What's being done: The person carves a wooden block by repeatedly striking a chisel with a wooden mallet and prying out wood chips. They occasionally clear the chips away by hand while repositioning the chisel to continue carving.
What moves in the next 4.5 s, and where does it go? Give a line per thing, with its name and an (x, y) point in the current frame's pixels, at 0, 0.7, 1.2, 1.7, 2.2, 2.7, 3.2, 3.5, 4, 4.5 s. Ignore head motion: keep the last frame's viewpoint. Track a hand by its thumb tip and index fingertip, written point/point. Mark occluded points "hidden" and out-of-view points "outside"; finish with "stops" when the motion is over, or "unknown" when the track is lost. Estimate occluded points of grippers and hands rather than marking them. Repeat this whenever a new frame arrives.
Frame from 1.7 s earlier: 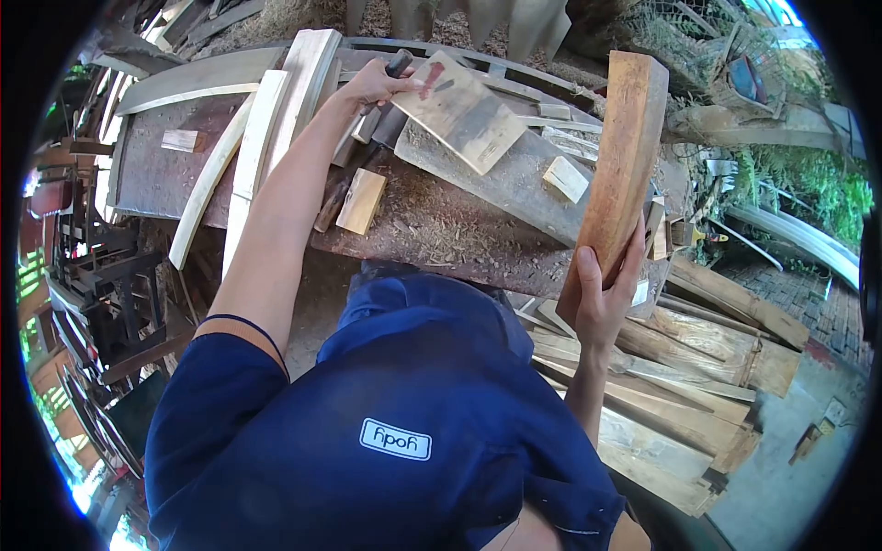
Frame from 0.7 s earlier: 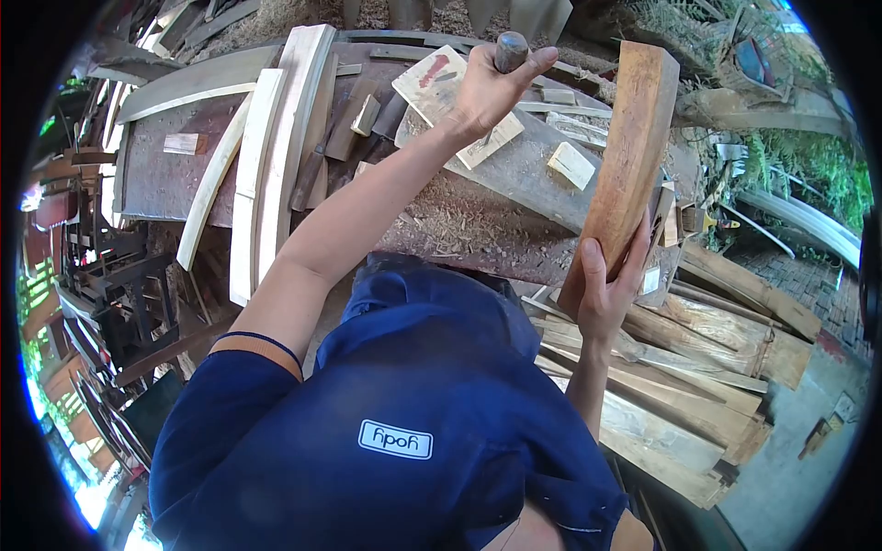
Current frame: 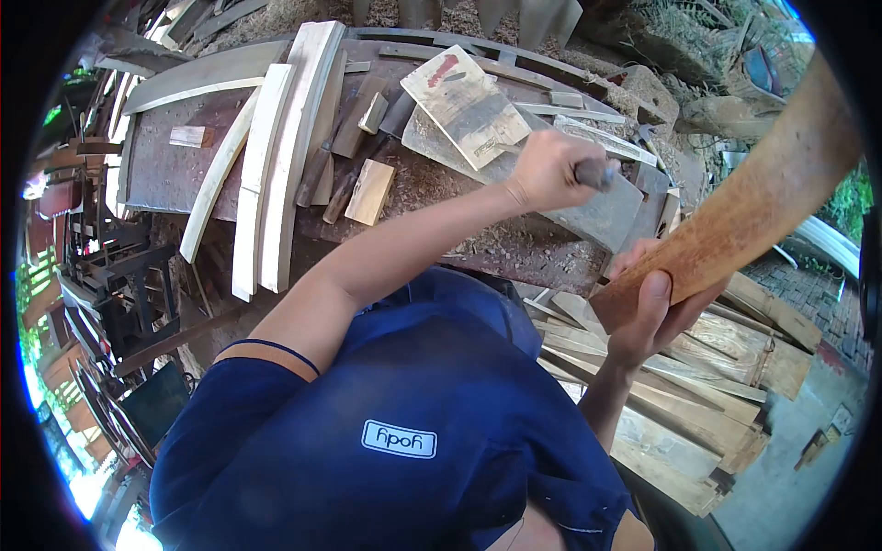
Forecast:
chisel with dark wooden handle: (584, 171) (537, 104) (500, 59) (573, 125) (583, 156) (575, 147) (583, 145) (581, 140) (470, 51) (467, 43)
long brown wooden mallet: (751, 207) (626, 146) (632, 146) (714, 141) (683, 146) (684, 146) (764, 190) (682, 113) (609, 117) (613, 130)
left hand: (607, 180)/(599, 168) (571, 113)/(556, 122) (545, 55)/(523, 78) (593, 136)/(594, 122) (591, 172)/(591, 156) (588, 165)/(586, 147) (592, 161)/(590, 146) (591, 156)/(593, 138) (514, 42)/(500, 67) (506, 28)/(488, 60)
right hand: (659, 277)/(695, 229) (594, 233)/(651, 185) (594, 228)/(651, 186) (661, 224)/(717, 184) (639, 221)/(685, 187) (632, 225)/(685, 190) (665, 222)/(726, 175) (643, 214)/(706, 163) (589, 203)/(640, 151) (588, 211)/(643, 164)

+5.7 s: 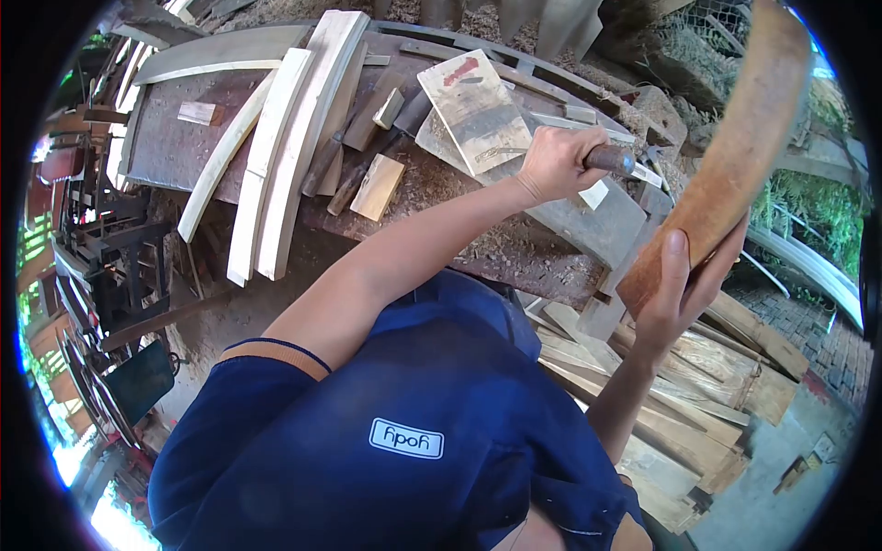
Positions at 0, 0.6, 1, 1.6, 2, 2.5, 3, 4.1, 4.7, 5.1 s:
chisel with dark wooden handle: (595, 157) (517, 39) (520, 56) (548, 71) (575, 112) (495, 37) (481, 38) (503, 63) (459, 32) (487, 38)
long brown wooden mallet: (728, 172) (669, 161) (632, 156) (661, 135) (663, 104) (626, 131) (624, 154) (612, 109) (629, 146) (642, 136)
left hand: (602, 168)/(598, 152) (545, 34)/(533, 51) (557, 50)/(534, 62) (582, 68)/(554, 68) (588, 123)/(577, 99) (529, 23)/(512, 34) (513, 15)/(499, 43) (540, 46)/(531, 77) (486, 11)/(478, 42) (515, 21)/(502, 57)

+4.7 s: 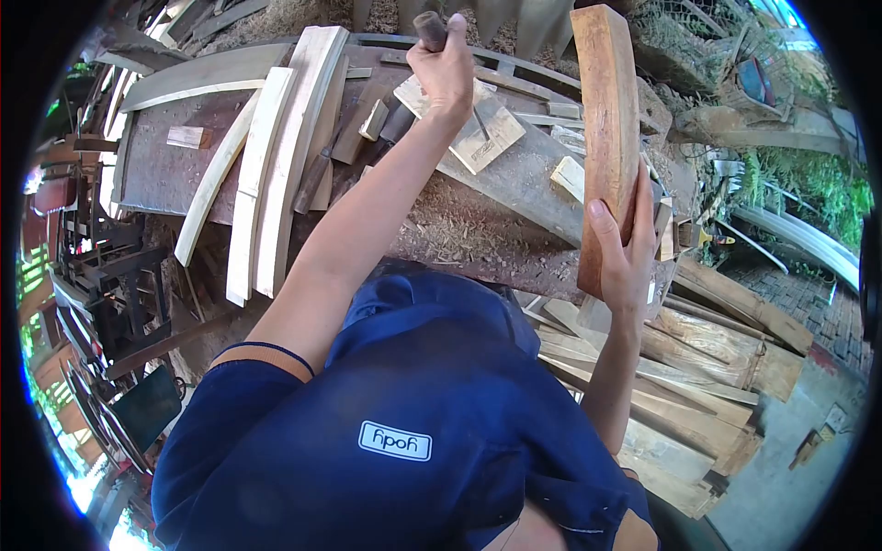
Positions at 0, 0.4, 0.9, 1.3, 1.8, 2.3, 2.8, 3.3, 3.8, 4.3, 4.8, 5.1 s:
chisel with dark wooden handle: (436, 40) (463, 44) (473, 58) (473, 57) (548, 115) (457, 48) (539, 70) (601, 180) (595, 182) (590, 168) (517, 69) (510, 66)
long brown wooden mallet: (611, 138) (622, 126) (639, 109) (605, 113) (617, 82) (610, 108) (615, 149) (665, 177) (655, 163) (643, 148) (635, 141) (631, 149)
left hand: (461, 17)/(455, 49) (490, 25)/(480, 61) (497, 31)/(494, 74) (498, 30)/(494, 72) (573, 108)/(553, 114) (487, 27)/(476, 63) (582, 80)/(565, 87) (606, 190)/(610, 170) (601, 195)/(600, 175) (597, 177)/(598, 157) (560, 70)/(543, 92) (545, 58)/(524, 84)

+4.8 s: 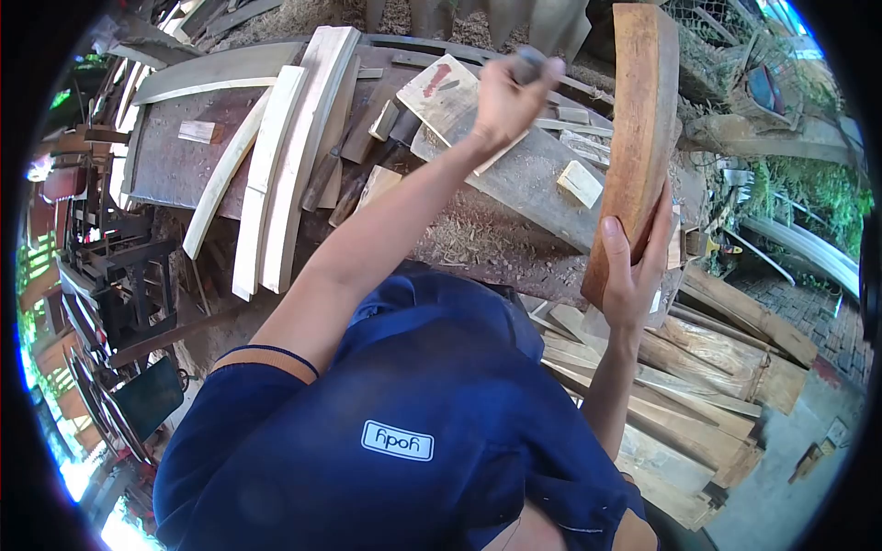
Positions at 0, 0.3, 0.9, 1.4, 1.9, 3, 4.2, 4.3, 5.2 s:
chisel with dark wooden handle: (524, 72) (517, 69) (584, 161) (584, 170) (527, 72) (586, 169) (436, 210) (427, 261) (354, 314)
long brown wooden mallet: (641, 145) (636, 153) (708, 165) (688, 161) (664, 166) (641, 165) (619, 214) stops
left hand: (566, 73)/(549, 94) (551, 61)/(530, 87) (598, 173)/(590, 157) (591, 186)/(600, 165) (565, 72)/(543, 98) (600, 187)/(604, 173) (464, 212)/(442, 221) (452, 272)/(430, 268) (350, 325)/(348, 323)
right hand: (610, 219)/(665, 175) (608, 224)/(661, 186) (660, 241)/(713, 201) (624, 252)/(686, 208) (624, 242)/(674, 206) (603, 244)/(659, 199) (545, 294)/(554, 275) (506, 319)/(511, 305) (454, 382)/(453, 383)

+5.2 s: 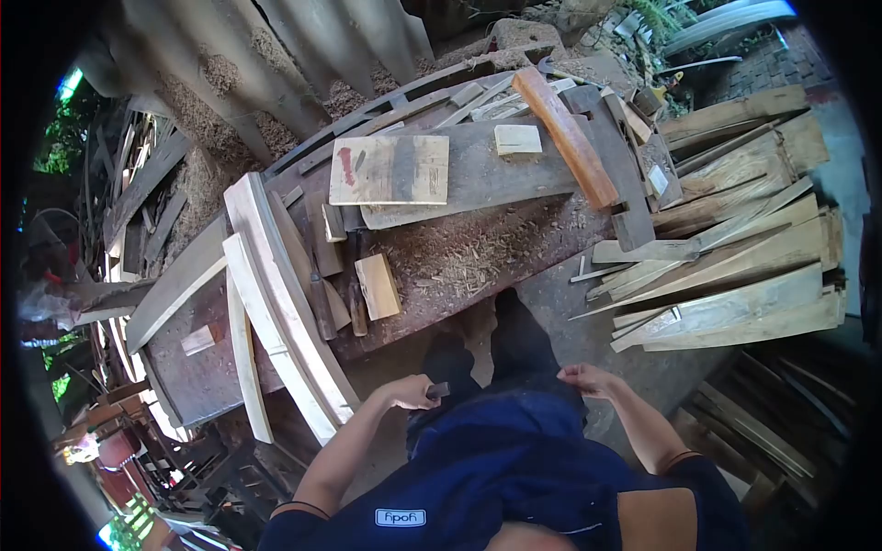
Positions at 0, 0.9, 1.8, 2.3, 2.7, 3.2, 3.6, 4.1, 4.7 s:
chisel with dark wooden handle: (431, 393) (398, 321) (305, 215) (376, 135) (401, 124) (522, 154) (513, 143) (512, 134) (474, 127)
long brown wooden mallet: (566, 135) (564, 135) (541, 104) (547, 112) (559, 124) (613, 89) (612, 88) (667, 70) (529, 106)
left hand: (435, 404)/(432, 402) (419, 333)/(413, 335) (293, 174)/(316, 211) (377, 95)/(396, 129) (430, 92)/(429, 115) (528, 132)/(512, 149) (524, 134)/(513, 133) (522, 132)/(511, 120) (493, 107)/(483, 116)
right hand: (556, 382)/(556, 384) (602, 167)/(596, 160) (547, 108)/(530, 119) (566, 116)/(540, 138) (581, 137)/(550, 154) (622, 125)/(577, 130) (624, 121)/(569, 120) (654, 97)/(594, 82) (555, 167)/(556, 138)

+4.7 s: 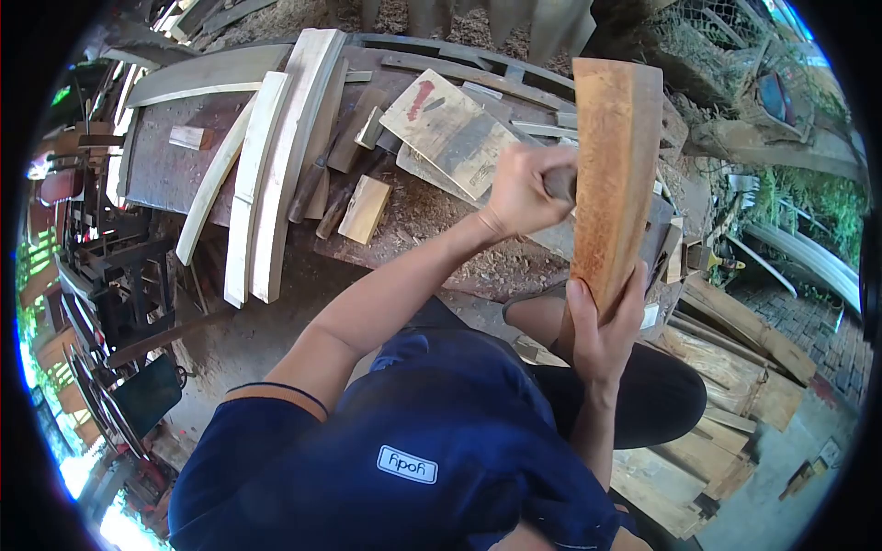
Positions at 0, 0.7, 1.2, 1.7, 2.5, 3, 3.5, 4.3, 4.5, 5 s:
chisel with dark wooden handle: (555, 182) (573, 192) (580, 205) (581, 208) (499, 121) (582, 215) (545, 177) (546, 153) (573, 180) (578, 190)
long brown wooden mallet: (612, 193) (688, 241) (704, 257) (637, 200) (645, 214) (669, 228) (642, 202) (700, 237) (750, 293) (732, 255)
left hand: (586, 182)/(570, 181) (601, 187)/(583, 189) (602, 197)/(586, 195) (602, 205)/(593, 199) (546, 104)/(518, 143) (602, 208)/(588, 205) (580, 178)/(565, 183) (582, 140)/(553, 164) (599, 167)/(573, 178) (600, 178)/(578, 184)
right hand: (582, 284)/(606, 260) (637, 300)/(646, 263) (658, 306)/(661, 261) (599, 300)/(634, 267) (597, 286)/(617, 263) (624, 319)/(653, 282) (591, 281)/(616, 257) (633, 306)/(659, 267) (681, 333)/(705, 260) (664, 305)/(681, 253)

